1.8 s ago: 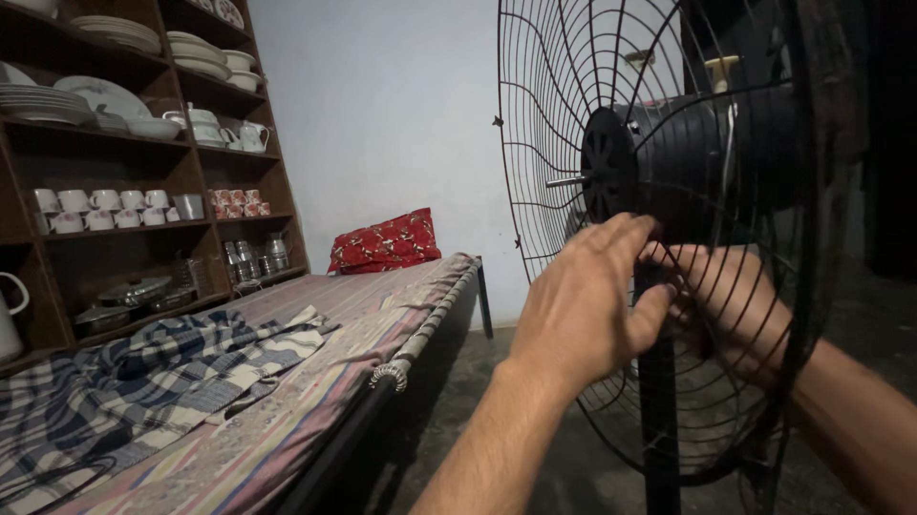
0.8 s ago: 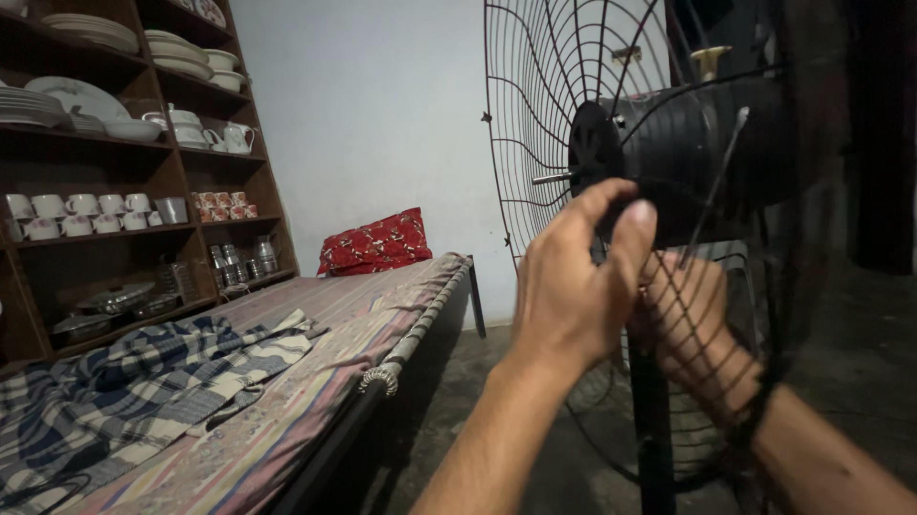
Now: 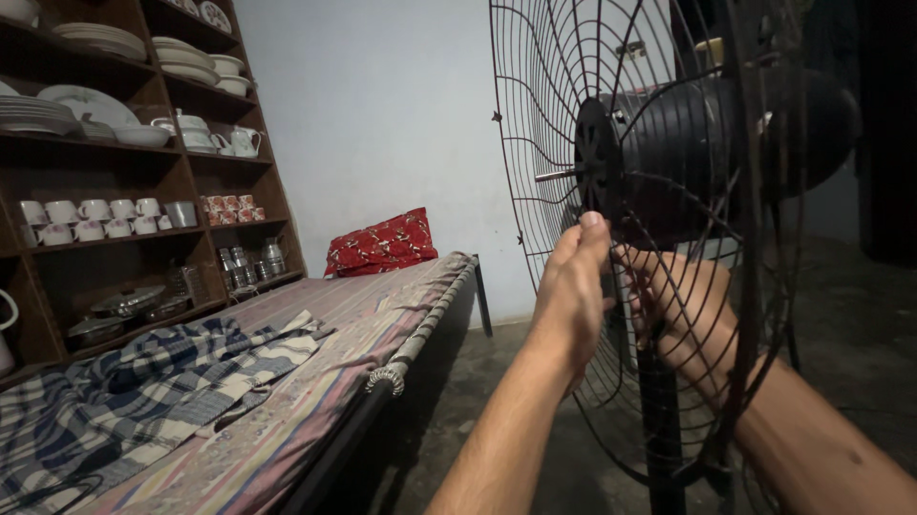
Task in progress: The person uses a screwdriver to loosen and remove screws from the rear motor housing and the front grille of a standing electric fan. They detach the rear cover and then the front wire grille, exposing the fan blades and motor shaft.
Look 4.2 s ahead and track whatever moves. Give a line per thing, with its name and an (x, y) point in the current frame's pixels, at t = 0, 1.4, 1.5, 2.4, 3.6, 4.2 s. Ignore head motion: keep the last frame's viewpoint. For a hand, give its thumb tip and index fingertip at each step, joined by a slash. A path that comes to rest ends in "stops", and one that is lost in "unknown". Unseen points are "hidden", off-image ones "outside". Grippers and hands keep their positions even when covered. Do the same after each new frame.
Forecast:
yellow and black screwdriver: (691, 257) (704, 255) (707, 249) (706, 251) (698, 251) (688, 252)
left hand: (588, 212)/(605, 227) (607, 224)/(639, 239) (609, 218)/(649, 240) (607, 221)/(617, 237) (576, 179)/(613, 114) (705, 96)/(673, 99)
right hand: (625, 245)/(634, 266) (649, 204)/(647, 242) (649, 209)/(651, 246) (660, 228)/(635, 223) (646, 228)/(631, 231) (641, 231)/(633, 239)

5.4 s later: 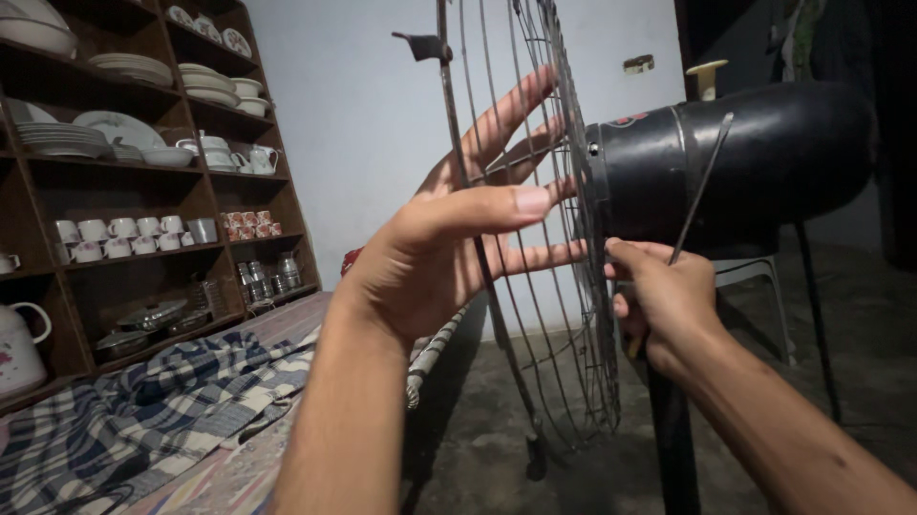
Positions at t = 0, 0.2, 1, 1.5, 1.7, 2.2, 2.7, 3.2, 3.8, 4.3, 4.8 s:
yellow and black screwdriver: (678, 250) (705, 255) (664, 384) (662, 377) (656, 378) (662, 380) (661, 391) (666, 385) (656, 382) (648, 384) (635, 385)
left hand: (546, 215)/(545, 79) (435, 142)/(549, 106) (575, 250)/(597, 256) (582, 227)/(620, 249) (585, 225)/(622, 246) (584, 226)/(621, 250) (583, 229)/(615, 254) (576, 444)/(589, 467) outside (667, 439)/(706, 469) (683, 451)/(665, 451)
right hand: (612, 244)/(607, 252) (663, 247)/(640, 270) (676, 393)/(657, 369) (688, 395)/(660, 367) (676, 401)/(661, 368) (671, 421)/(667, 380) (671, 415)/(655, 390) (695, 402)/(664, 380) (664, 383)/(642, 408) (646, 365)/(629, 370) (622, 342)/(620, 341)

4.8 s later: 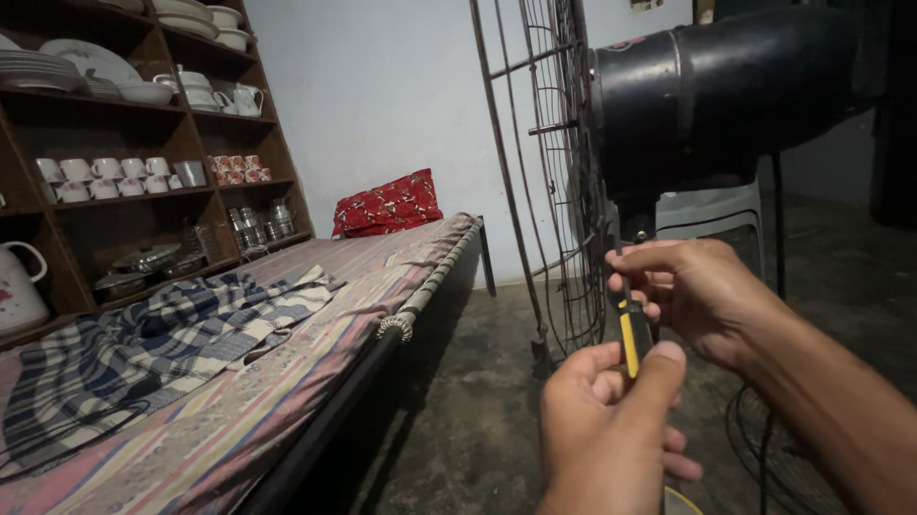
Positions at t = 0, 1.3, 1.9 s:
left hand: (670, 352)/(653, 359) (683, 366)/(671, 369) (682, 364)/(668, 366)
right hand: (618, 262)/(616, 262) (616, 185)/(611, 198) (609, 172)/(612, 196)

